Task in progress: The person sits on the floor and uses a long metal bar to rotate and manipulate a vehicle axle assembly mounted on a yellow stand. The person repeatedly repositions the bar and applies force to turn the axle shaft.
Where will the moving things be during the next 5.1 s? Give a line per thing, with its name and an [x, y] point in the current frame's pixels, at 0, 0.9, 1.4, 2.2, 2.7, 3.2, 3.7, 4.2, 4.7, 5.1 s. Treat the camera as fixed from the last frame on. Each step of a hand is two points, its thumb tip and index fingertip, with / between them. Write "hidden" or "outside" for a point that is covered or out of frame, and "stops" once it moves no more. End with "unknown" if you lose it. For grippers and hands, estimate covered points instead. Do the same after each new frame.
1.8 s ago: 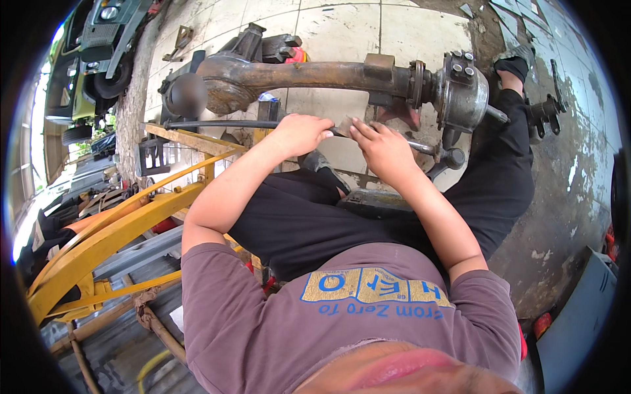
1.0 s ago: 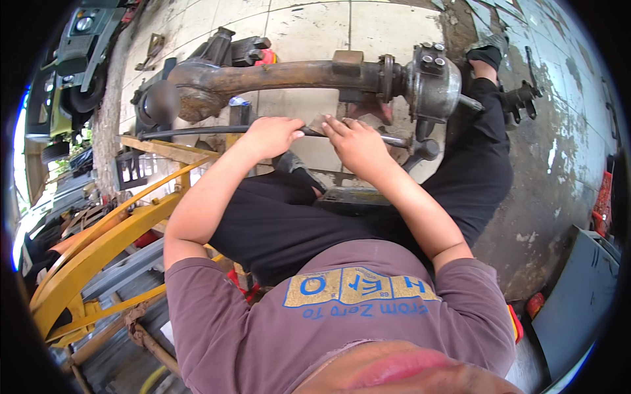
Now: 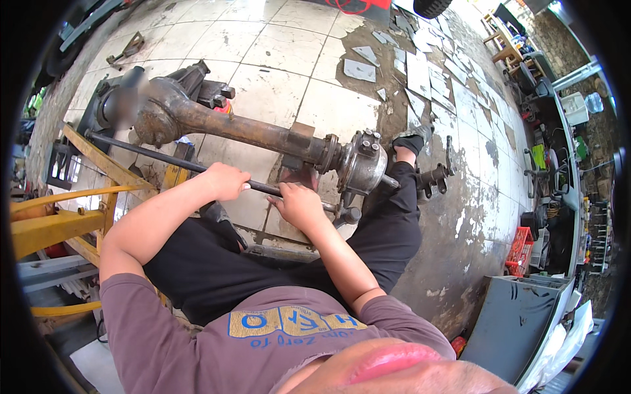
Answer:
right hand: [270, 200]/[284, 192] [282, 207]/[286, 184] [289, 208]/[289, 185] [287, 208]/[289, 190] [286, 210]/[288, 191] [288, 211]/[288, 192] [288, 214]/[287, 193] [285, 212]/[283, 189] [290, 212]/[287, 190] [292, 212]/[289, 192]

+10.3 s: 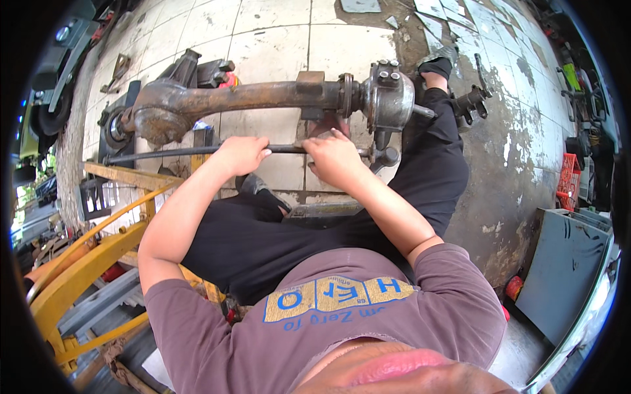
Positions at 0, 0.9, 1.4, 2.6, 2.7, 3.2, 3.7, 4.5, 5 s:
right hand: [315, 160]/[309, 146] [318, 160]/[311, 145] [323, 153]/[315, 146] [326, 158]/[314, 145] [326, 154]/[315, 141] [332, 156]/[322, 141] [329, 158]/[329, 148] [329, 157]/[333, 147] [342, 150]/[334, 142]

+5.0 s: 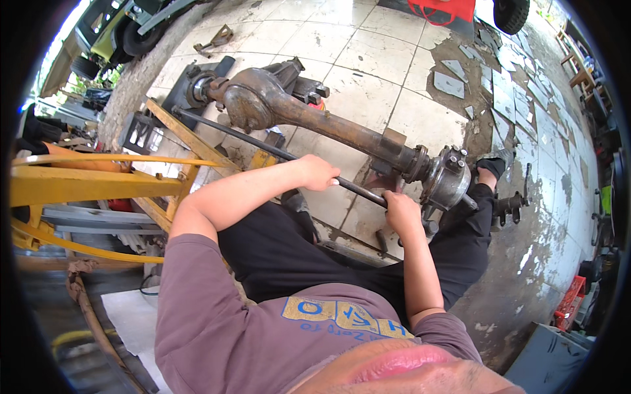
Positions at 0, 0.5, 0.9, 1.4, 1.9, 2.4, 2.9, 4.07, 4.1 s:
small piece of sandpaper: hidden [380, 191] [380, 189] [367, 194] [367, 187] [363, 186] [369, 184] hidden hidden
right hand: [393, 209]/[388, 199] [400, 209]/[385, 192] [382, 202]/[382, 189] [377, 204]/[373, 192] [375, 206]/[369, 191] [370, 203]/[365, 191] [370, 202]/[374, 185] [367, 205]/[372, 193] [368, 206]/[371, 192]

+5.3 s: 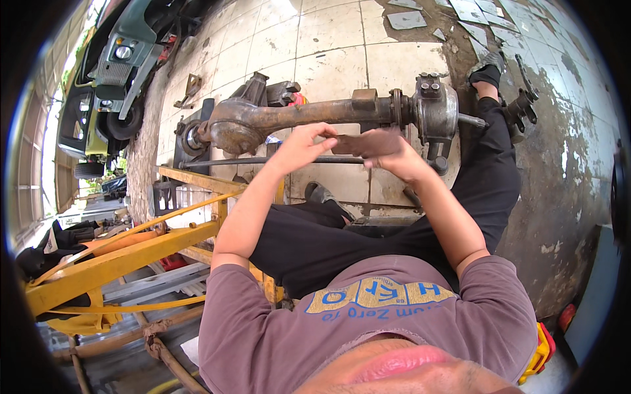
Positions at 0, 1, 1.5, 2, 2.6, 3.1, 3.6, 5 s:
small piece of sandpaper: [363, 145] [353, 156] hidden hidden hidden [355, 152] [360, 150] [362, 152]
left hand: [335, 142]/[334, 137] [325, 182]/[321, 157] [332, 180]/[327, 153] [335, 176]/[330, 151] [335, 178]/[330, 153] [332, 181]/[325, 155] stops
right hand: [364, 163]/[359, 149] [374, 175]/[353, 156] [375, 171]/[355, 150] [379, 166]/[357, 147] [380, 165]/[363, 149] [372, 167]/[355, 148] [375, 165]/[362, 146] [375, 178]/[365, 150]

